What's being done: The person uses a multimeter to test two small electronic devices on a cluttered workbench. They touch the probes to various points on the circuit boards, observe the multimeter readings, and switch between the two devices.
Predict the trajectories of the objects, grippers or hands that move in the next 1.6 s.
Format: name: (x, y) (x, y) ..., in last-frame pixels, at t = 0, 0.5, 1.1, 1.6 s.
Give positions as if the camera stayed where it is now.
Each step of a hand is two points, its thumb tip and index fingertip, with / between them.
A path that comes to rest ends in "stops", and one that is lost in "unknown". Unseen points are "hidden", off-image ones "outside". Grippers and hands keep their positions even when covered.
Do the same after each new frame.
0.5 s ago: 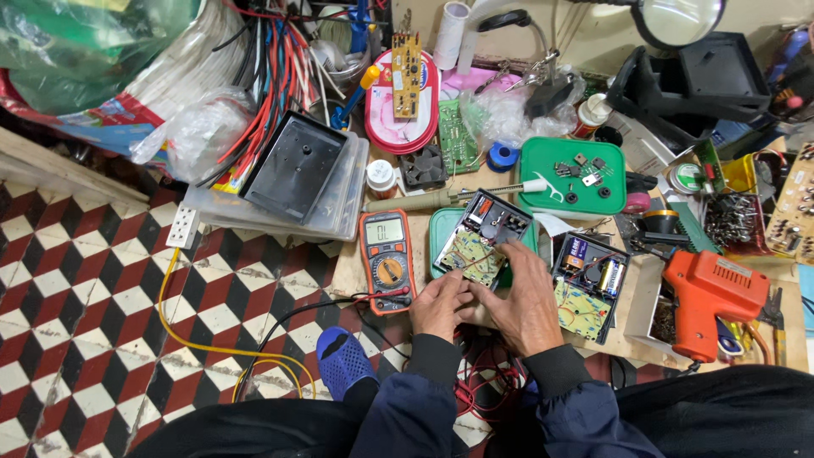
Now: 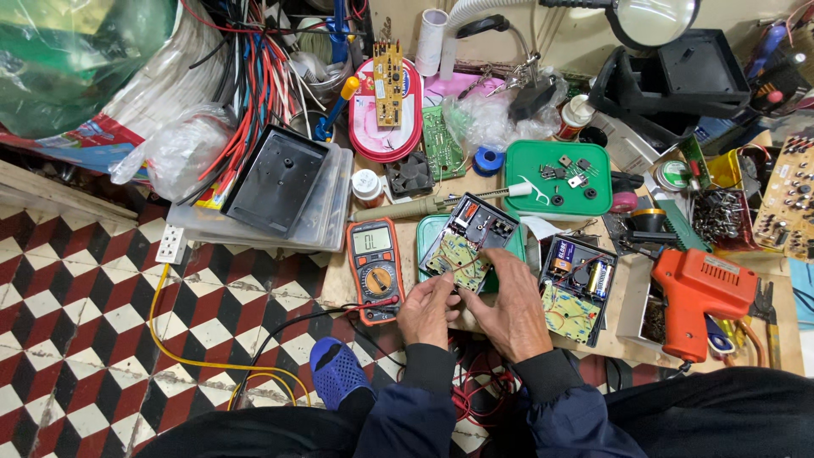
small green and cream circuit board: (458, 260) (467, 245) (483, 220) (487, 225)
left hand: (454, 278)/(445, 280) (460, 258)/(456, 256) (426, 245)/(420, 237) (438, 254)/(433, 244)
right hand: (460, 295)/(481, 253) (481, 266)/(479, 250) (510, 220)/(504, 213) (513, 230)/(507, 216)

